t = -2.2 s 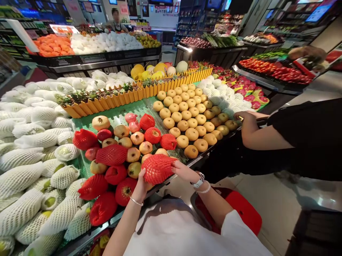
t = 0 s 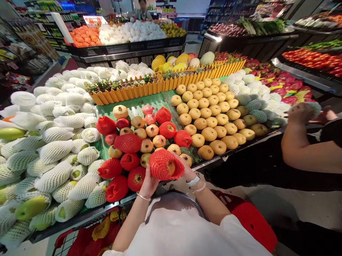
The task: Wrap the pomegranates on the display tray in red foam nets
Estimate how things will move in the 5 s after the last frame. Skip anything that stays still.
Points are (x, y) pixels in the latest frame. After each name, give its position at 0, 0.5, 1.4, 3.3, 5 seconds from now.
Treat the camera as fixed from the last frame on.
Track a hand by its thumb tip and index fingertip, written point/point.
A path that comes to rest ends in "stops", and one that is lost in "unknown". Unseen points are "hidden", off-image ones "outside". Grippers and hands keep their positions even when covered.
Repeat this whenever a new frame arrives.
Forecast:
red foam net: (164, 165) (168, 176) (159, 165) (158, 167) (115, 128)
yellowish pomegranate: (166, 166) (167, 175) (161, 164) (160, 165) (115, 128)
left hand: (150, 161)/(158, 159) (153, 164)/(158, 161) (141, 163)/(149, 157) (163, 176)/(142, 161) outside
right hand: (173, 153)/(164, 153) (165, 152)/(163, 149) (166, 157)/(161, 155) (164, 172)/(164, 151) unknown

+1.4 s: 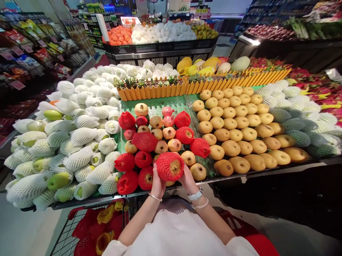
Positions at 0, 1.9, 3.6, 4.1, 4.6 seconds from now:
red foam net: (169, 167) (168, 169) (133, 123) stops
yellowish pomegranate: (171, 167) (170, 168) (134, 124) stops
left hand: (154, 162)/(163, 158) (176, 182)/(156, 162) outside outside (32, 249)/(33, 254)
right hand: (180, 162)/(175, 158) (178, 178)/(180, 156) unknown

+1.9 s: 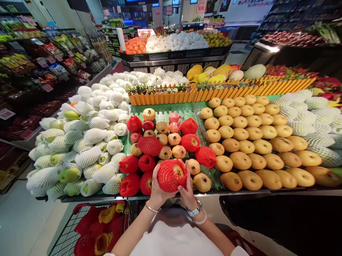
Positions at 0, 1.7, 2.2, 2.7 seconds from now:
red foam net: (171, 176) (141, 126) stops
yellowish pomegranate: (174, 174) (141, 127) stops
left hand: (177, 190)/(159, 167) outside (77, 250)/(75, 253) (42, 235)/(42, 240)

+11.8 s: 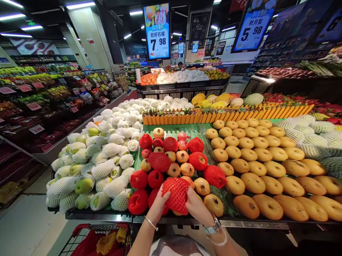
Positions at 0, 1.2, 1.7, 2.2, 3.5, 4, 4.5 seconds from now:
red foam net: (176, 194) (173, 183) (183, 184) (185, 186) (167, 188) (174, 193) (179, 195)
yellowish pomegranate: (176, 197) (173, 183) (184, 183) (186, 185) (167, 188) (173, 192) (178, 194)
left hand: (168, 190)/(171, 182) (159, 179)/(168, 177) (167, 180)/(174, 180) (170, 185)/(175, 180) (160, 191)/(161, 179) (188, 210)/(162, 180) (187, 212)/(168, 188)
right hand: (185, 198)/(177, 190) (187, 189)/(189, 171) (209, 190)/(189, 169) (194, 201)/(189, 175) (173, 192)/(172, 174) (187, 191)/(176, 180) unknown

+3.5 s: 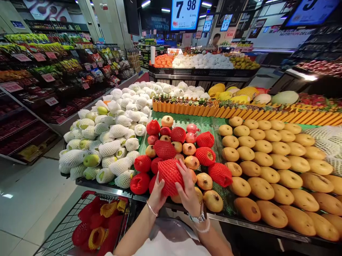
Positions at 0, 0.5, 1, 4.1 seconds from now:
red foam net: (171, 176) (177, 183) (182, 185) (191, 124)
yellowish pomegranate: (171, 176) (177, 181) (182, 184) (191, 124)
left hand: (163, 178)/(165, 165) (189, 200)/(166, 168) (187, 201)/(172, 176) (104, 196)/(108, 192)
right hand: (176, 181)/(178, 164) (192, 183)/(181, 170) unknown

